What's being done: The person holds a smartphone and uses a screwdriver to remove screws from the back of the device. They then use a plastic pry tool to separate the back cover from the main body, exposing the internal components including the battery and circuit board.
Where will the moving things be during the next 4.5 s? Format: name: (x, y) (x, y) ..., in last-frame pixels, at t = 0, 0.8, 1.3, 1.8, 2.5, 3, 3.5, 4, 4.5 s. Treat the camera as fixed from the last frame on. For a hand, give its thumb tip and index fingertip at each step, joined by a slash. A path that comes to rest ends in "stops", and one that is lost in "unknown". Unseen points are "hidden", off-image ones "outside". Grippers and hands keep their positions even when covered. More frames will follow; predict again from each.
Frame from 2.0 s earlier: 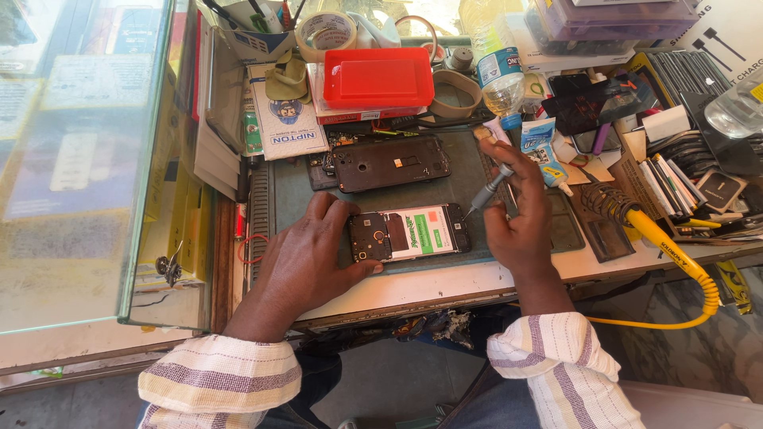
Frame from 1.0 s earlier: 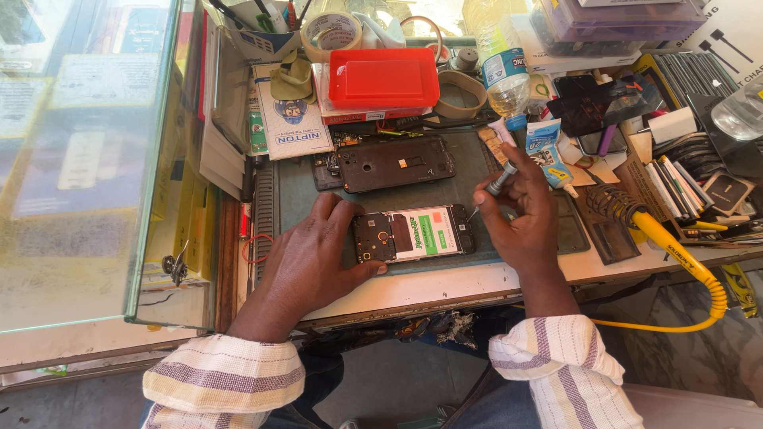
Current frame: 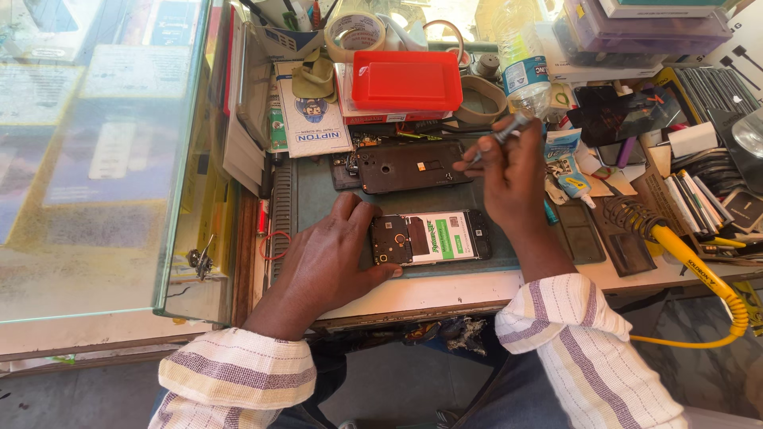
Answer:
grey precision screwdriver: (495, 141) (496, 182) (494, 184) (496, 181) (494, 186) stops
right hand: (483, 137)/(496, 129) (472, 193)/(504, 147) (470, 196)/(499, 151) (474, 194)/(498, 153) (505, 192)/(505, 143) (503, 188)/(503, 141) (505, 195)/(506, 140) stops

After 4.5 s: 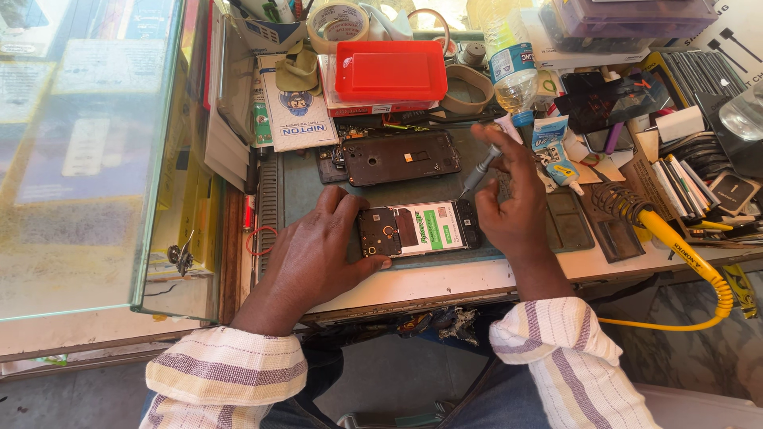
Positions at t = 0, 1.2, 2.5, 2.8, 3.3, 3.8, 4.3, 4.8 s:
grey precision screwdriver: (478, 173) (484, 173) (505, 140) (536, 174) (510, 195) (508, 202) stops
left hand: (381, 264)/(356, 201) (383, 265)/(356, 203) (381, 267)/(359, 208) (380, 264)/(358, 202) (423, 266)/(409, 225) (420, 269)/(409, 222) (417, 269)/(409, 215) (417, 268)/(409, 226)
right hand: (490, 184)/(488, 129) (479, 176)/(503, 126) (500, 138)/(508, 130) (535, 184)/(535, 181) (504, 202)/(508, 179) (562, 196)/(562, 187) (599, 225)/(585, 216) (552, 181)/(548, 164)

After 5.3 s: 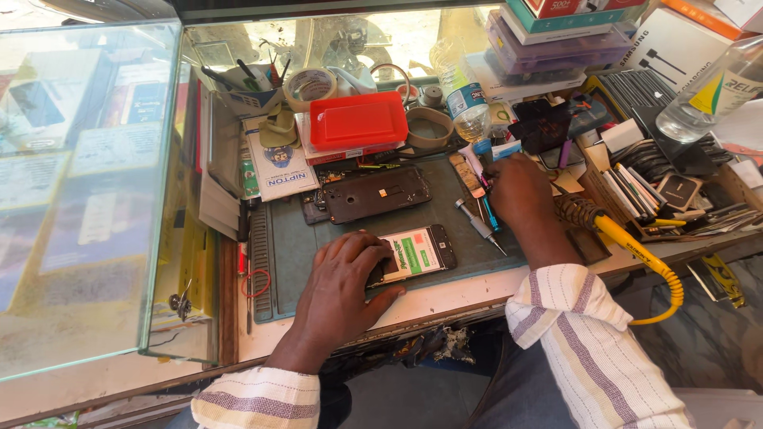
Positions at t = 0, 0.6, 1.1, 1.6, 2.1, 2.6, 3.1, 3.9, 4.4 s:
thin dark pry tool: (490, 185) (490, 242) (480, 265) (472, 271) (463, 271) (473, 276) (470, 278) (459, 278) (455, 279)
left hand: (399, 292)/(387, 254) (404, 290)/(390, 250) (456, 276)/(438, 218) (454, 277)/(432, 222) (450, 276)/(431, 223) (453, 280)/(431, 223) (455, 280)/(432, 226) (449, 278)/(432, 230) (448, 280)/(430, 230)
right hand: (495, 182)/(490, 172) (493, 244)/(486, 240) (471, 267)/(468, 254) (466, 272)/(465, 261) (458, 276)/(466, 273) (466, 279)/(465, 268) (465, 281)/(468, 273) (461, 289)/(462, 279) (461, 296)/(455, 275)

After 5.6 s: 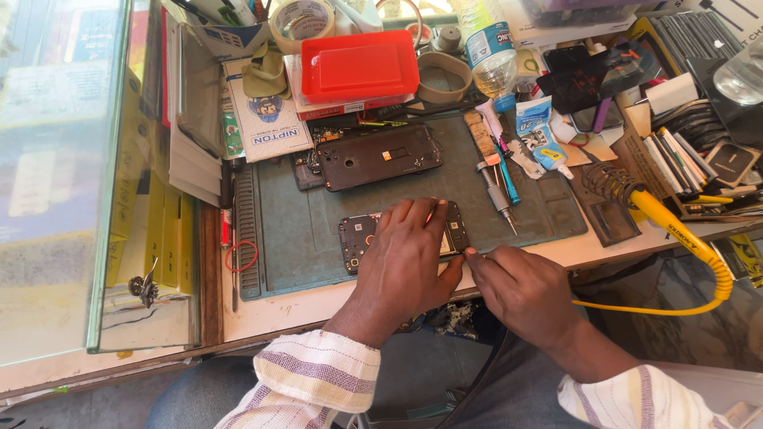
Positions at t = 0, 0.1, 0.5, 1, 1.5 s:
thin dark pry tool: (469, 256) (468, 257) (473, 257) (498, 214) (481, 206)
left hand: (460, 259)/(439, 203) (460, 258)/(440, 203) (456, 254)/(442, 201) (466, 239)/(443, 202) (469, 251)/(441, 188)
right hand: (472, 268)/(472, 260) (472, 269)/(472, 261) (470, 263)/(479, 265) (498, 234)/(486, 211) (487, 216)/(489, 197)

